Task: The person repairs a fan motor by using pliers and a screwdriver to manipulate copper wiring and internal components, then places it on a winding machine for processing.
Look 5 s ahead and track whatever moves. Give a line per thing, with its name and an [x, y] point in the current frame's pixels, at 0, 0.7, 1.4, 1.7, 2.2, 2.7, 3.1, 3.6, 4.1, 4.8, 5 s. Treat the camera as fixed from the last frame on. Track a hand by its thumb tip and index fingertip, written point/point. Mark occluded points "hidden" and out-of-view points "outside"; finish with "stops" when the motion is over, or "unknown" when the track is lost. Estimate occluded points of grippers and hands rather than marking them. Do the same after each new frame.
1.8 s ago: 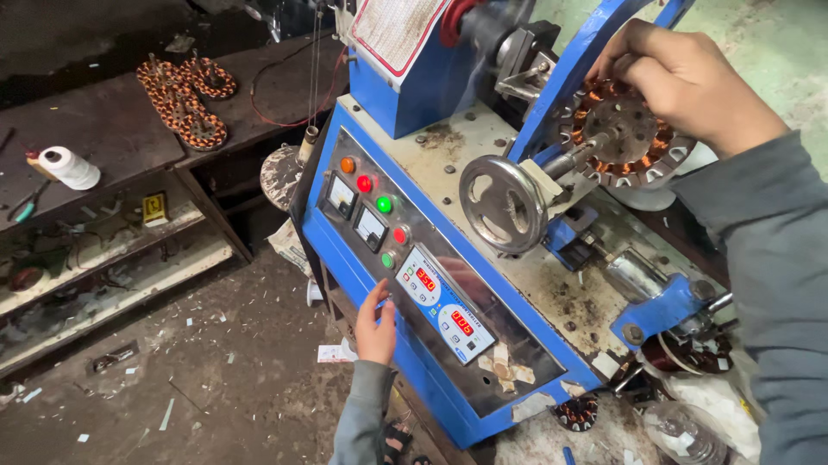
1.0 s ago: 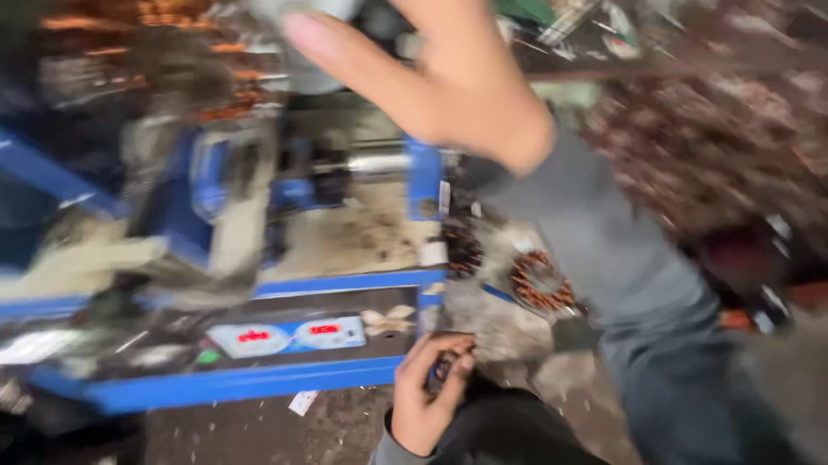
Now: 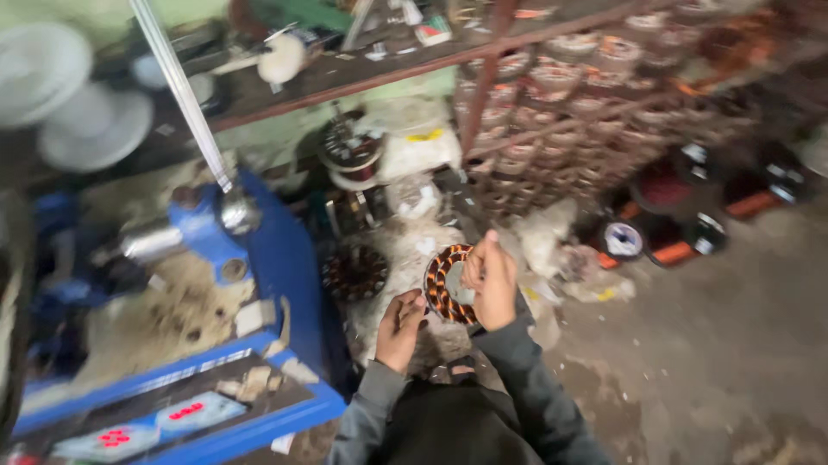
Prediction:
copper-wound fan stator with shaft: [458, 284] outside outside outside outside outside outside outside outside outside outside
left hand: [421, 306]/[424, 297] outside unknown
right hand: [496, 240]/[483, 273] outside unknown

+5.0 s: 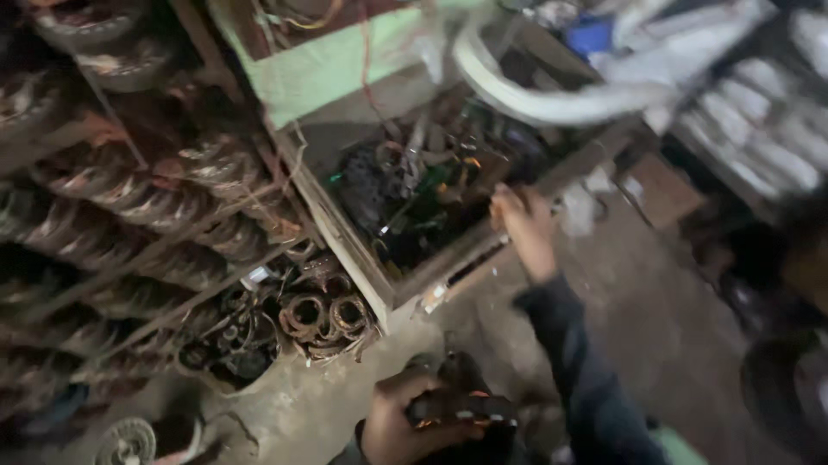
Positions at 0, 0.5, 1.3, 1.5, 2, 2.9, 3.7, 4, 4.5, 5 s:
copper-wound fan stator with shaft: [462, 411] [462, 339] [421, 320] [417, 309] [375, 375] outside outside outside outside outside
orange-and-black cutting pliers: [462, 174] [462, 174] [450, 196] [446, 200] outside outside outside outside outside hidden
left hand: [474, 435]/[458, 403] [475, 347]/[440, 346] [435, 321]/[413, 325] [431, 315]/[410, 314] [389, 384]/[372, 378] outside outside outside outside outside
right hand: [503, 194]/[497, 189] [435, 151]/[441, 148] [487, 125]/[481, 142] [508, 124]/[495, 129] [434, 256]/[409, 236] outside outside outside outside outside

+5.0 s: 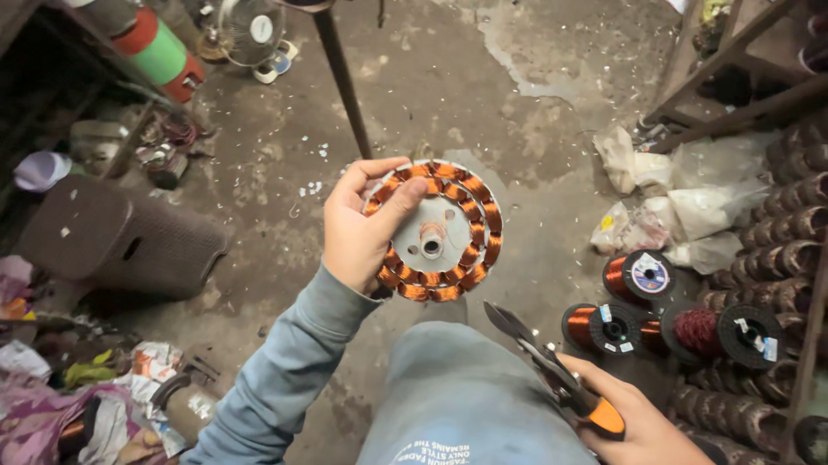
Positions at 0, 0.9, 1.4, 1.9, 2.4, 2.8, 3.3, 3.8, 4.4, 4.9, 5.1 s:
copper-wound fan stator with shaft: [433, 231] [507, 124] [505, 93] [502, 72] [499, 69] [484, 51] [483, 59] [493, 78] [484, 68] [491, 69] [492, 70]
orange-and-black cutting pliers: [559, 377] [594, 274] [605, 240] [613, 236] [605, 237] [601, 227] [601, 238] [585, 225] [576, 221] [576, 225] [573, 229]
left hand: [417, 187]/[404, 163] [506, 90]/[496, 69] [492, 48]/[490, 35] [495, 35]/[485, 9] [485, 23]/[487, 3] [474, 16]/outside [477, 23]/outside [480, 29]/[481, 13] [487, 31]/[484, 5] [495, 27]/[494, 5] [503, 33]/[500, 8]
right hand: [588, 435]/[557, 358] [610, 322]/[606, 274] [614, 293]/[608, 247] [629, 294]/[622, 244] [613, 275]/[621, 235] [600, 267]/[598, 224] [590, 264]/[590, 220] [576, 259]/[583, 216] [570, 261]/[572, 208] [572, 267]/[577, 218] [567, 269]/[569, 219]

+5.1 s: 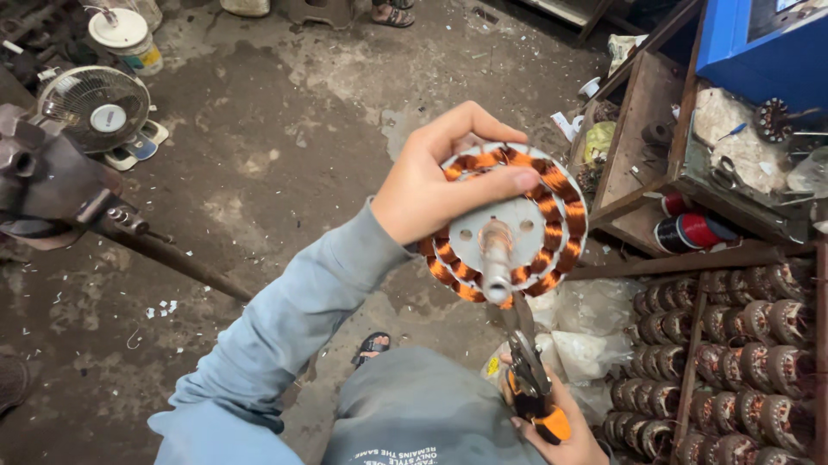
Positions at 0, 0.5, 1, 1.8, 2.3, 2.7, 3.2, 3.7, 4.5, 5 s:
copper-wound fan stator with shaft: [501, 223] [507, 220] [503, 224] [493, 214] [514, 181] [522, 143] [496, 105] [583, 59] [584, 46] [600, 1]
orange-and-black cutting pliers: [529, 375] [531, 371] [528, 377] [513, 374] [522, 341] [561, 349] [581, 293] [566, 223] hidden hidden
left hand: [526, 185]/[520, 150] [529, 178]/[528, 147] [528, 186]/[526, 152] [519, 178]/[521, 144] [527, 128]/[529, 100] [518, 91]/[517, 74] [488, 51]/[494, 50] [586, 22]/[586, 27] [581, 17]/[578, 29] outside
right hand: [521, 424]/[526, 364] [517, 419]/[533, 358] [511, 424]/[533, 361] [494, 411]/[509, 356] [494, 382]/[513, 329] [519, 373]/[553, 326] [547, 310]/[602, 289] [567, 206]/[561, 215] [586, 193]/[592, 204] [647, 1]/[644, 4]

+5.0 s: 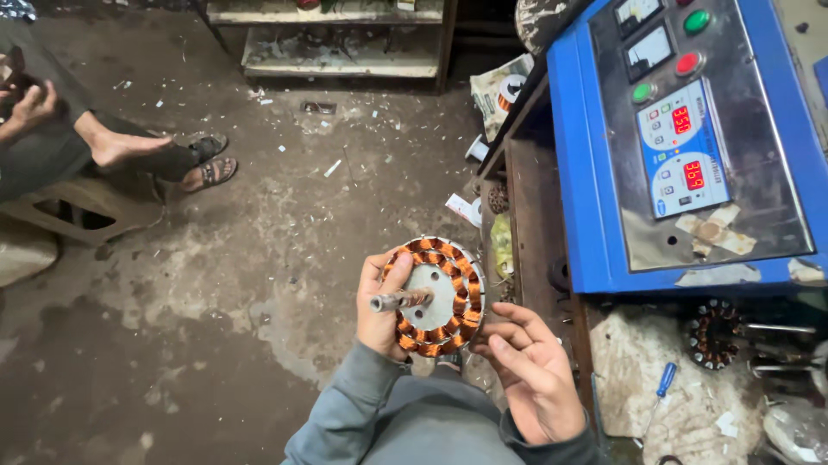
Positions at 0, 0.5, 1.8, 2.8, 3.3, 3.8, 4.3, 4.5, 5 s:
copper-wound fan stator with shaft: [433, 297] [412, 293] [433, 305] [424, 343] [438, 362] [424, 399] [427, 416] stops
left hand: [402, 257]/[403, 252] [386, 254]/[384, 250] [412, 265]/[421, 265] [418, 295]/[438, 303] [412, 291]/[416, 294] [431, 325]/[409, 340] [435, 337]/[417, 353] stops
right hand: [498, 334]/[495, 299] [465, 334]/[472, 301] [471, 339]/[466, 301] [446, 383]/[472, 352] [488, 403]/[520, 365] [450, 440]/[477, 414] [452, 453]/[460, 404] [453, 445]/[470, 410] [459, 460]/[491, 426]

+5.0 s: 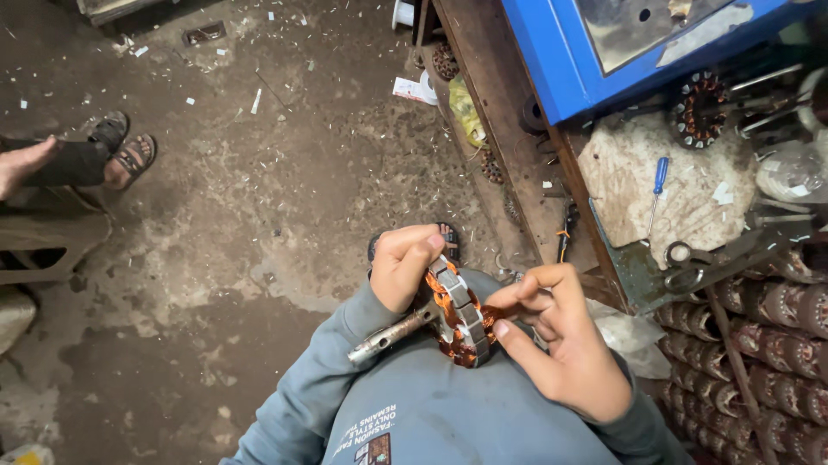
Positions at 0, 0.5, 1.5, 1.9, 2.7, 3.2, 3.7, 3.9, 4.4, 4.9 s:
copper-wound fan stator with shaft: [458, 311] [459, 304] [453, 287] [455, 291] [445, 291] [468, 294] [386, 307] [318, 309] [179, 363] [75, 433]
bunch of cut copper wire: [492, 318] [500, 314] [499, 289] [497, 316] [546, 249] [503, 248] [374, 280] [293, 275] outside outside
left hand: [435, 240]/[428, 262] [439, 232]/[424, 254] [431, 218]/[435, 242] [434, 219]/[428, 242] [410, 226]/[426, 248] [415, 241]/[434, 259] [325, 259]/[340, 251] [251, 266]/[273, 263] [92, 345]/[132, 336] outside/[14, 434]
right hand: [503, 335]/[523, 295] [502, 324]/[501, 289] [503, 298]/[513, 260] [506, 323]/[519, 304] [544, 274]/[544, 240] [518, 262]/[522, 274] [388, 290]/[402, 293] [312, 276]/[328, 298] outside outside

